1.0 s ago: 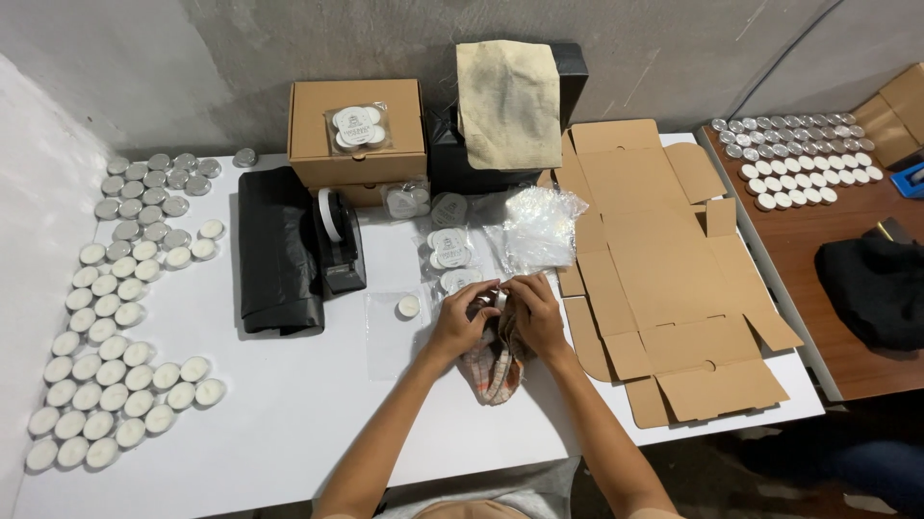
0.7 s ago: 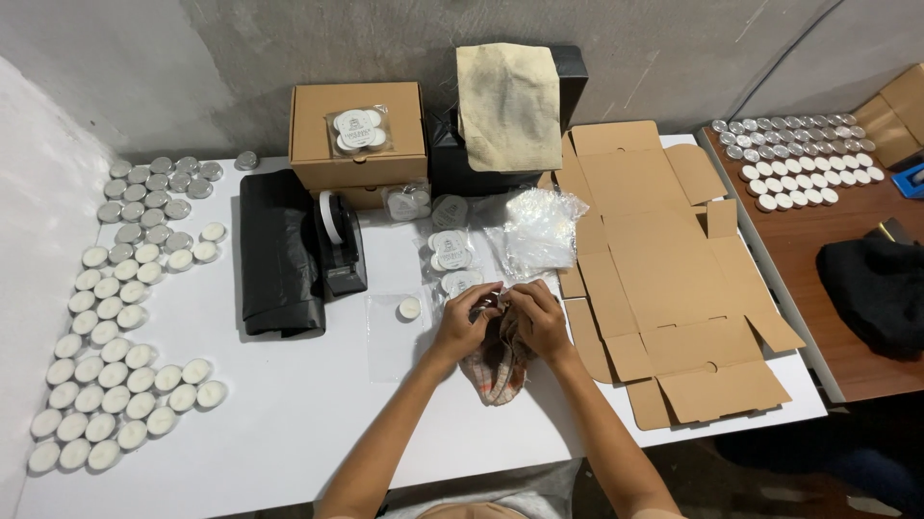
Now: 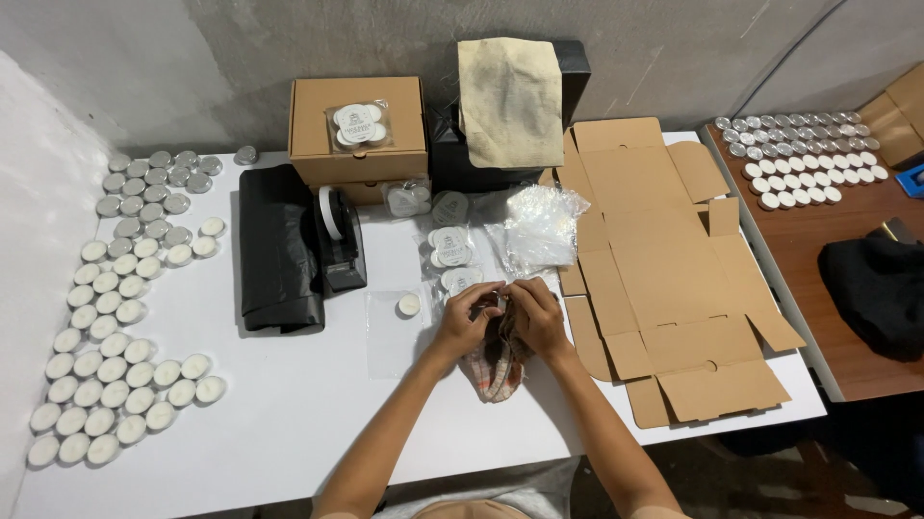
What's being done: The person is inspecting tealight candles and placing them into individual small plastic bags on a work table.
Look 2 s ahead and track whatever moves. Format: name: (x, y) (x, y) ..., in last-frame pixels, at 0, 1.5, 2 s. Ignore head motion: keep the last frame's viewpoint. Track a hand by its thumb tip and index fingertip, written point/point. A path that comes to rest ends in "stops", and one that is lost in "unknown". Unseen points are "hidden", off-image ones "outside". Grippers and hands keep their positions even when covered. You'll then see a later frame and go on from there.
left hand: (502, 305)/(502, 283) (487, 290)/(491, 273) (489, 290)/(490, 269)

